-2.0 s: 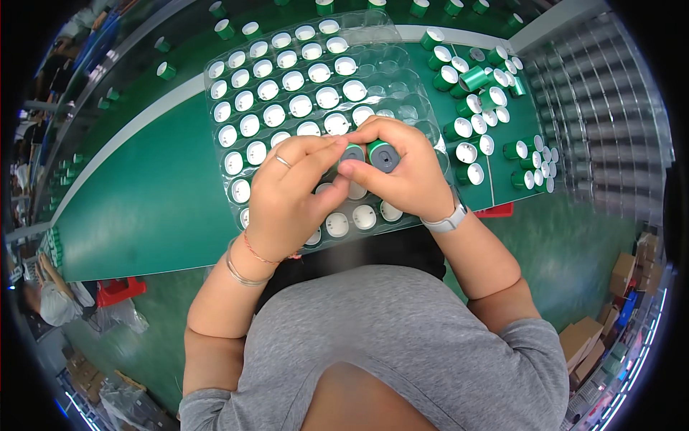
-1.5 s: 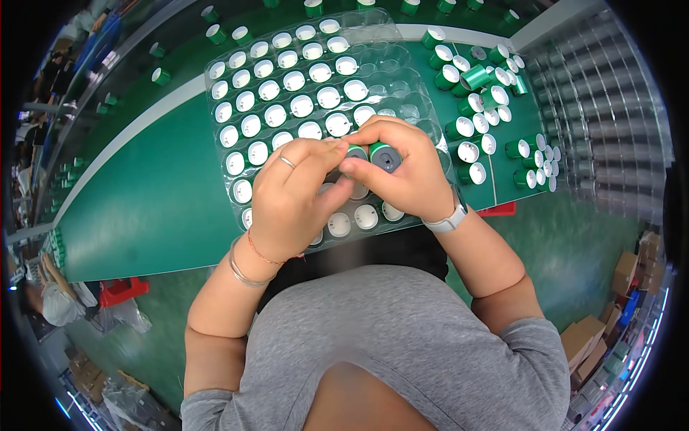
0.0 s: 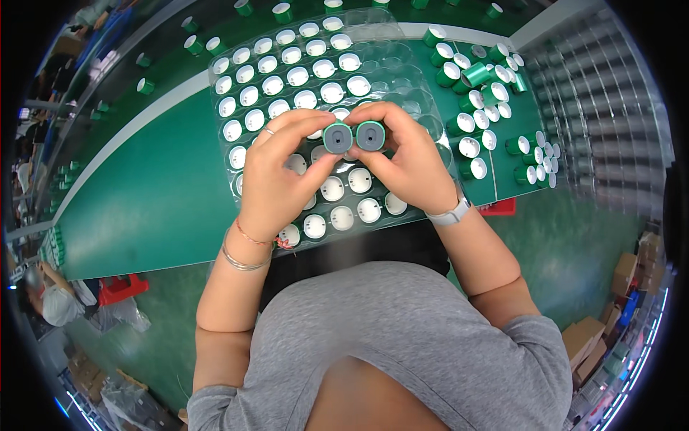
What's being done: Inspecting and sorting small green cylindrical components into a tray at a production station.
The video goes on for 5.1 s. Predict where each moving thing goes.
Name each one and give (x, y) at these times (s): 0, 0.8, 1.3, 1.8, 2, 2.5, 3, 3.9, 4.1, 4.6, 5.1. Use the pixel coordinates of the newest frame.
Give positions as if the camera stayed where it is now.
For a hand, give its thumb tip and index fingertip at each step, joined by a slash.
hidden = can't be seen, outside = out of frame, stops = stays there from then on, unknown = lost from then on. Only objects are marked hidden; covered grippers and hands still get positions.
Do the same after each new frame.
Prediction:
green cylinder with grey and white ends: (338, 138) (334, 135) (344, 141) (350, 146) (347, 136) (352, 140) (352, 141) (352, 145) (354, 139) (349, 134) (347, 136)
green cylinder with grey and white ends: (370, 136) (380, 131) (426, 195) hidden hidden hidden hidden hidden hidden hidden hidden
left hand: (332, 154)/(331, 121) (333, 153)/(327, 119) (341, 159)/(337, 125) (344, 163)/(343, 126) (339, 156)/(339, 122) (343, 158)/(340, 128) (341, 158)/(338, 129) (343, 160)/(341, 125) (340, 158)/(351, 120) (324, 141)/(326, 145) (328, 150)/(329, 151)
right hand: (355, 151)/(352, 122) (364, 149)/(361, 111) (421, 217)/(416, 180) (363, 165)/(354, 122) (342, 152)/(338, 120) (341, 150)/(338, 123) (342, 150)/(338, 125) (357, 164)/(344, 123) (357, 159)/(350, 117) stops

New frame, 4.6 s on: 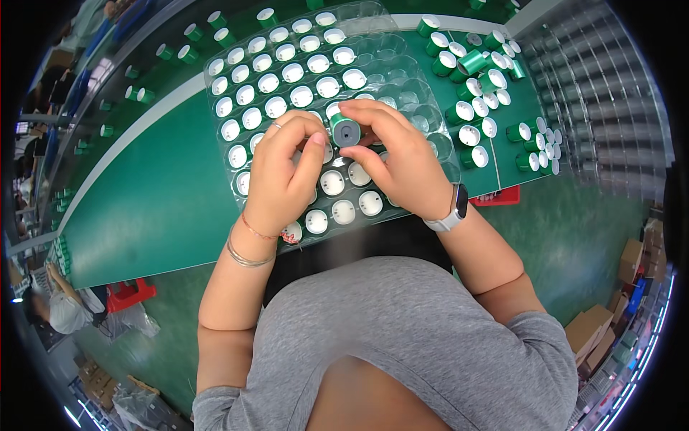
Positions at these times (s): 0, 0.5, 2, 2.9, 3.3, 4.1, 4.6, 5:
left hand: (320, 139)/(323, 142) (325, 147)/(326, 149) (327, 147)/(327, 147) (325, 145)/(326, 151) (299, 124)/(309, 139) (327, 128)/(330, 135) (335, 132)/(334, 140) (344, 134)/(339, 138)

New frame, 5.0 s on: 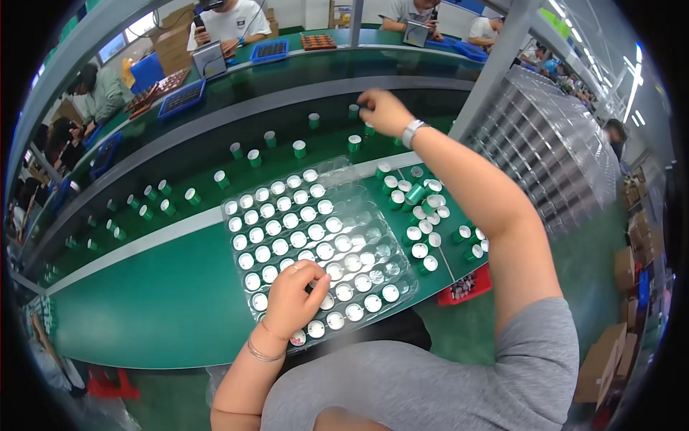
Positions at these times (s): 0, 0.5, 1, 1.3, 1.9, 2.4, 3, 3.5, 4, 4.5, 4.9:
green cylinder with grey and white ends: hidden hidden (327, 140) (320, 238) (323, 254) stops
left hand: (325, 279)/(322, 282) (322, 279)/(319, 281) (314, 269)/(304, 241) (326, 267)/(308, 231) (324, 270)/(322, 246) (322, 273)/(315, 246) (323, 273)/(316, 246) (320, 256)/(315, 248) (331, 265)/(317, 236) (334, 269)/(324, 242) (334, 265)/(325, 240)
right hand: (361, 114)/(360, 100) (348, 135)/(356, 120) (330, 142)/(332, 138) (326, 236)/(315, 233) (351, 253)/(346, 237) (346, 267)/(341, 230) (347, 266)/(337, 234) (344, 252)/(339, 242) (348, 257)/(338, 231) stops

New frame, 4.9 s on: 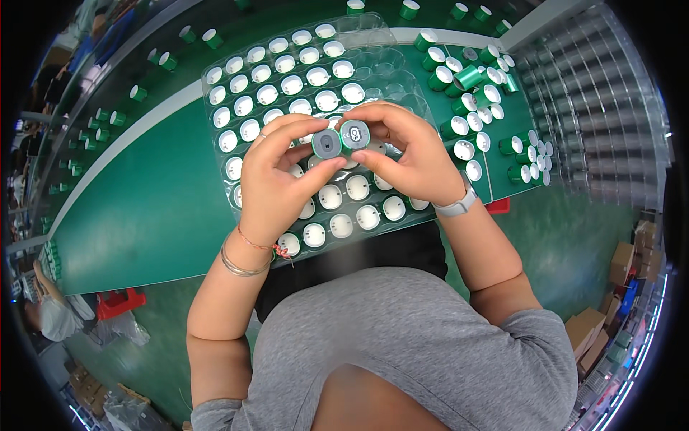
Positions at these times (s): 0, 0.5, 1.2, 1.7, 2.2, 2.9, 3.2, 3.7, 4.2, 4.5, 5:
green cylinder with grey and white ends: (326, 144) (324, 140) (341, 148) (367, 167) (411, 136) (397, 135) (397, 135) (397, 135) (397, 135) hidden hidden
green cylinder with grey and white ends: (354, 135) (424, 98) (412, 171) hidden hidden (409, 158) (409, 158) (409, 158) (409, 158) (409, 158) hidden
green cylinder with grey and white ends: (355, 6) (355, 6) (355, 6) (355, 6) (355, 6) (284, 17) (289, 14) (296, 9) (304, 67) (330, 87) (322, 88)
green cylinder with grey and white ends: (409, 9) (409, 9) (409, 9) (409, 9) (409, 9) (346, 1) outside outside (371, 80) (378, 88) (349, 84)
left hand: (340, 162)/(330, 124) (331, 160)/(318, 122) (338, 171)/(331, 134) (357, 188)/(357, 152) (350, 172)/(352, 139) (294, 23)/(275, 7) (325, 26)/(300, 21) (306, 19)/(295, 5) (314, 83)/(309, 50) (329, 98)/(321, 67) (328, 111)/(323, 75)
right hand: (359, 157)/(348, 119) (412, 106)/(415, 66) (416, 185)/(401, 158) (381, 194)/(378, 145) (393, 154)/(398, 124) (350, 24)/(357, 6) (358, 22)/(370, 1) outside (368, 84)/(359, 62) (362, 103)/(358, 71) (351, 114)/(344, 85)

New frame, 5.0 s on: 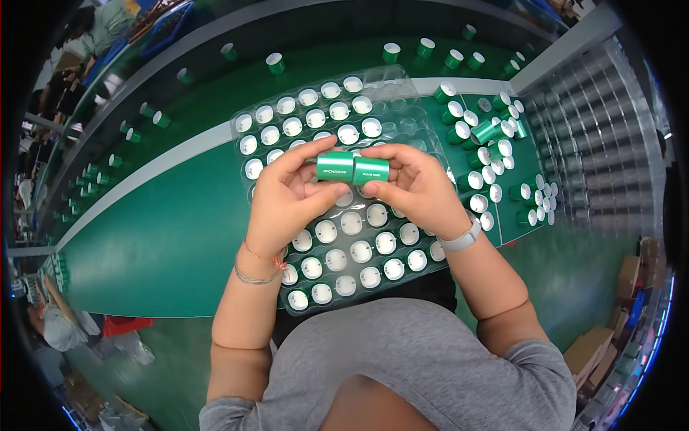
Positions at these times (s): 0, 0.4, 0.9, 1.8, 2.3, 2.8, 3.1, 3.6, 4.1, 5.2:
green cylinder with grey and white ends: (371, 171) (370, 168) (373, 163) (360, 168) (369, 156) (372, 160) (372, 160) (376, 162) (372, 156) (361, 159)
left hand: (341, 186)/(336, 141) (328, 172)/(334, 147) (320, 161)/(322, 148) (320, 153)/(325, 157) (332, 174)/(329, 141) (329, 184)/(329, 143) (331, 187)/(330, 146) (333, 189)/(334, 150) (336, 181)/(333, 132) (341, 179)/(340, 139)
right hand: (368, 190)/(360, 153) (371, 185)/(360, 152) (382, 179)/(375, 148) (375, 186)/(369, 164) (382, 172)/(376, 154) (381, 175)/(373, 169) (375, 184)/(372, 170) (375, 184)/(374, 136) (378, 174)/(371, 139) (371, 172)/(363, 141)

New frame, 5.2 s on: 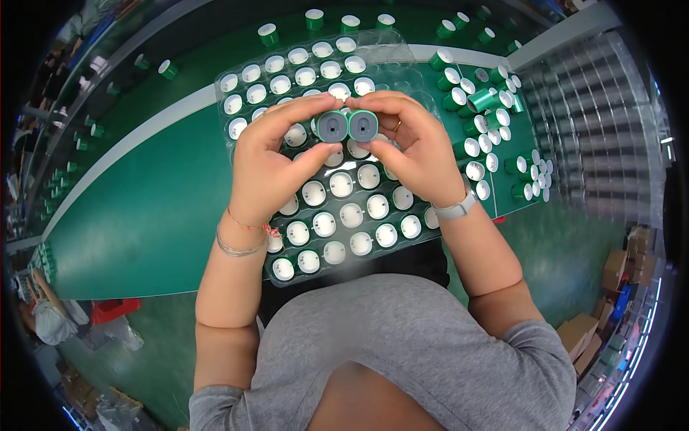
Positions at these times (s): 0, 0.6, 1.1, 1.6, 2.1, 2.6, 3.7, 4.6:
green cylinder with grey and white ends: (332, 126) (332, 113) (328, 123) (326, 120) (329, 124) (334, 132) (393, 105) (396, 106)
green cylinder with grey and white ends: (363, 126) (360, 112) (355, 122) (354, 119) (358, 121) (442, 137) hidden (398, 130)
left hand: (333, 148)/(333, 102) (335, 132)/(336, 87) (331, 142)/(329, 96) (332, 140)/(322, 93) (335, 144)/(325, 94) (329, 148)/(320, 99) (321, 141)/(315, 104) (306, 124)/(307, 102)
right hand: (367, 140)/(359, 105) (369, 131)/(362, 94) (363, 141)/(355, 106) (361, 144)/(355, 106) (368, 143)/(361, 105) (440, 155)/(439, 126) (383, 122)/(390, 91) (459, 186)/(470, 164)

